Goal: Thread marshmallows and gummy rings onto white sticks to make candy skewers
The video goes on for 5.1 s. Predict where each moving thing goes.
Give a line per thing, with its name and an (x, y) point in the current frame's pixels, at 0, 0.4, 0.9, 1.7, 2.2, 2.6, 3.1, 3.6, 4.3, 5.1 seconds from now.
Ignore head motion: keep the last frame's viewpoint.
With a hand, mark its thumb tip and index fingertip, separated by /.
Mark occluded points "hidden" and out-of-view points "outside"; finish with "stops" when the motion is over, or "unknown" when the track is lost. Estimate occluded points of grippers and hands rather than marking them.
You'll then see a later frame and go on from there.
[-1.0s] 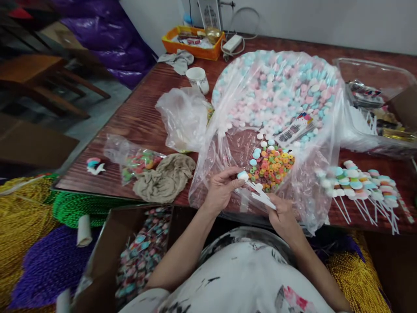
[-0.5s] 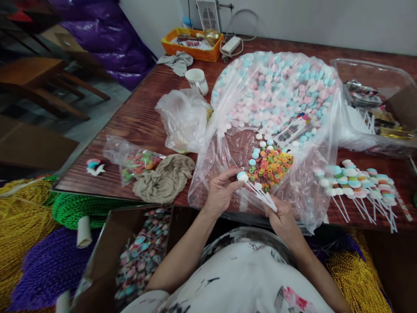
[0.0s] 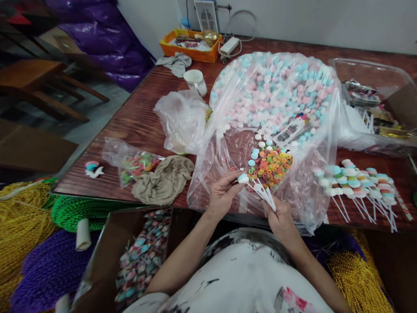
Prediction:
bunch of white sticks: (267, 197) (263, 200) (273, 208) (303, 194) (302, 195) (267, 203) (274, 205) (278, 198) (267, 201) (298, 197)
white skewer stick: (257, 190) (256, 191) (253, 195) (287, 184) (284, 184) (257, 192) (259, 196) (265, 188) (259, 192) (279, 185)
blue and white marshmallow: (243, 178) (245, 178) (245, 182) (287, 186) (285, 187) (259, 194) (264, 199) (267, 190) (263, 198) (280, 189)
orange gummy ring: hidden hidden hidden hidden (244, 168) (245, 176) (260, 195) (265, 187) (271, 186) (279, 186)
green gummy ring: hidden hidden hidden hidden hidden hidden hidden (249, 169) (251, 182) (278, 184)
left hand: (244, 186)/(241, 175) (247, 184)/(247, 177) (244, 190)/(248, 186) (248, 182)/(249, 169) (245, 170)/(243, 171) (246, 177)/(242, 176) (262, 200)/(259, 181) (251, 172)/(251, 174) (262, 193)/(261, 190) (248, 147)/(249, 144)
right hand: (265, 203)/(259, 207) (262, 206)/(257, 209) (259, 209)/(258, 221) (285, 195)/(283, 207) (285, 196)/(284, 207) (271, 208)/(262, 210) (269, 208)/(268, 218) (273, 201)/(272, 211) (271, 206)/(262, 205) (282, 195)/(281, 208)

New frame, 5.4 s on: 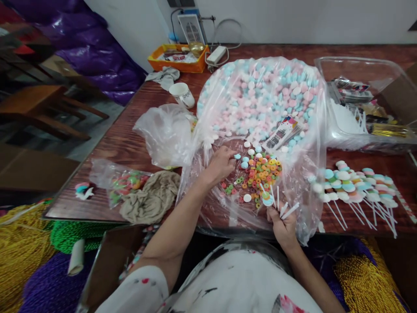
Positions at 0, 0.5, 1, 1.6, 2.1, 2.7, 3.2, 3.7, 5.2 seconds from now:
bunch of white sticks: (285, 209) (286, 210) (284, 212) (282, 210) (254, 225) (254, 228) (253, 223) (258, 226) (291, 210)
white skewer stick: (267, 197) (266, 197) (266, 198) (264, 197) (244, 207) (244, 210) (245, 209) (245, 212) (276, 199)
blue and white marshmallow: (268, 200) (267, 200) (267, 202) (265, 201) (249, 212) (249, 215) (249, 213) (247, 215) (276, 201)
orange gummy ring: (267, 197) (266, 197) (266, 198) (264, 197) (245, 209) (245, 212) (245, 211) (243, 211) hidden
green gummy ring: (265, 195) (265, 195) (265, 196) (263, 195) (243, 207) (243, 210) (243, 209) (241, 209) hidden
blue and white marshmallow: (237, 156) (233, 151) (239, 157) (235, 164) (223, 195) (223, 198) (226, 199) (233, 200) (273, 191)
left hand: (234, 159)/(240, 157) (236, 156)/(238, 153) (238, 156)/(240, 157) (239, 169)/(241, 158) (224, 199)/(224, 187) (226, 205)/(223, 192) (230, 206)/(226, 197) (229, 209)/(234, 204) (235, 180)/(240, 179)
right hand: (271, 209)/(270, 219) (269, 210)/(269, 220) (269, 211)/(269, 220) (270, 211)/(268, 220) (262, 227)/(249, 219) (261, 232)/(248, 222) (260, 229)/(248, 225) (253, 227)/(247, 233) (277, 211)/(277, 223)

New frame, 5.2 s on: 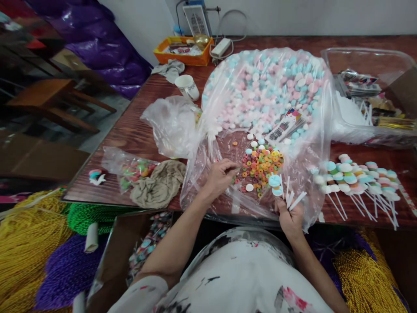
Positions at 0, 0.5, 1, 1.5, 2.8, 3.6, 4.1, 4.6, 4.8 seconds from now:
bunch of white sticks: (292, 199) (285, 204) (279, 205) (280, 206) (261, 209) (261, 210) (266, 216) (291, 200) (290, 200)
white skewer stick: (277, 189) (272, 191) (268, 192) (270, 192) (255, 196) (255, 196) (256, 199) (272, 190) (270, 189)
blue and white marshmallow: (277, 190) (273, 192) (269, 193) (271, 194) (258, 198) (257, 198) (260, 201) (272, 194) (270, 193)
blue and white marshmallow: (274, 181) (268, 183) (264, 185) (265, 185) (249, 191) (250, 191) (256, 198) (271, 186) (269, 186)
yellow-green gummy ring: hidden hidden (238, 177) (246, 180) (237, 186) (244, 189) (251, 195) (271, 181) (268, 182)
left hand: (238, 170)/(242, 169) (244, 177)/(250, 177) (238, 180)/(241, 179) (244, 180)/(249, 180) (239, 191)/(236, 186) (241, 191)/(246, 186) (249, 200)/(254, 198) (251, 147)/(254, 148) (253, 145)/(256, 149)
right hand: (278, 200)/(278, 211) (276, 203)/(270, 204) (275, 205)/(267, 204) (275, 205)/(267, 203) (269, 210)/(256, 203) (264, 207)/(254, 206) (262, 207)/(255, 206) (271, 198)/(270, 209) (270, 199)/(269, 209)

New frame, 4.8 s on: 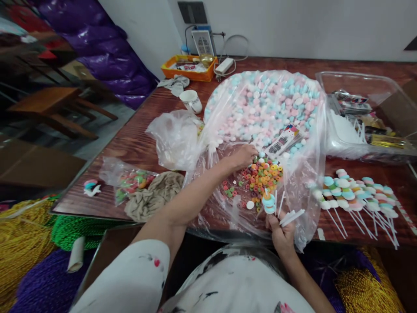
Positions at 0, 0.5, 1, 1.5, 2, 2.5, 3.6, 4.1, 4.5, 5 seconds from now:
bunch of white sticks: (290, 217) (288, 219) (287, 217) (288, 218) (288, 218) (287, 220) (285, 219) (264, 230) (259, 229) (250, 240)
white skewer stick: (269, 204) (268, 206) (267, 205) (267, 205) (267, 205) (267, 206) (265, 205) (251, 215) (249, 218) (242, 222)
blue and white marshmallow: (270, 209) (269, 210) (268, 209) (268, 209) (268, 210) (268, 210) (267, 210) (255, 220) (253, 222) (246, 227)
orange gummy ring: hidden hidden hidden hidden hidden hidden hidden (252, 217) (250, 219) (242, 224)
blue and white marshmallow: (268, 201) (267, 203) (266, 201) (267, 202) (267, 202) (267, 203) (264, 202) (248, 213) (246, 215) (238, 218)
yellow-green gummy ring: (267, 197) (265, 198) (265, 196) (265, 197) (265, 197) (265, 197) (262, 197) (242, 210) (241, 211) (234, 213)
white marshmallow: (247, 160) (234, 167) (234, 169) (229, 163) (227, 161) (229, 162) (233, 169) (229, 203) (232, 206) (228, 204)
left hand: (253, 159)/(255, 163) (233, 166)/(237, 169) (248, 152)/(253, 153) (227, 160)/(232, 161) (229, 158)/(231, 155) (229, 163)/(231, 164) (237, 174)/(237, 167) (234, 212)/(232, 202) (233, 217)/(235, 206) (228, 212)/(225, 204)
right hand: (270, 215)/(268, 226) (269, 216)/(268, 227) (269, 216)/(265, 223) (268, 215)/(267, 227) (269, 217)/(267, 228) (268, 217)/(266, 226) (267, 218)/(266, 228) (263, 231)/(257, 237) (264, 233)/(255, 234) (257, 239)/(248, 243)

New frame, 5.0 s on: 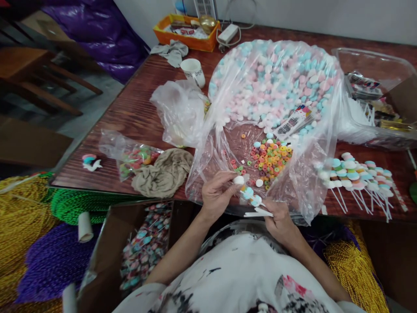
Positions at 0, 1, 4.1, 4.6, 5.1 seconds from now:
bunch of white sticks: (260, 212) (267, 201) hidden hidden hidden
left hand: (241, 186)/(238, 179) (232, 182)/(233, 171) (245, 142)/(243, 142) (244, 146)/(243, 147) (252, 149)/(251, 145)
right hand: (267, 211)/(258, 214) (257, 203)/(257, 213) unknown

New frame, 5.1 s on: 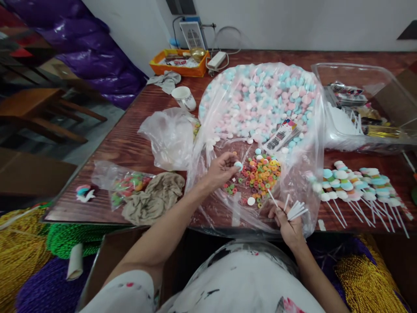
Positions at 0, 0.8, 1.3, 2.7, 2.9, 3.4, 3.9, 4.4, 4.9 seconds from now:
bunch of white sticks: hidden (263, 221) (259, 220) (274, 215) (283, 205) (286, 204) (273, 211) (256, 213) (267, 214)
blue and white marshmallow: (238, 164) (234, 196) (237, 195) (262, 208) (271, 199) (273, 200) (264, 203) (253, 205) (253, 206)
green gummy ring: hidden hidden hidden hidden hidden hidden (239, 181) (231, 189) (231, 191)
left hand: (241, 168)/(241, 163) (236, 203)/(235, 188) (239, 203)/(237, 190) (254, 212)/(262, 205) (248, 182)/(253, 180) (246, 178)/(249, 178) (241, 184)/(240, 182) (232, 201)/(236, 198) (227, 200)/(227, 190)

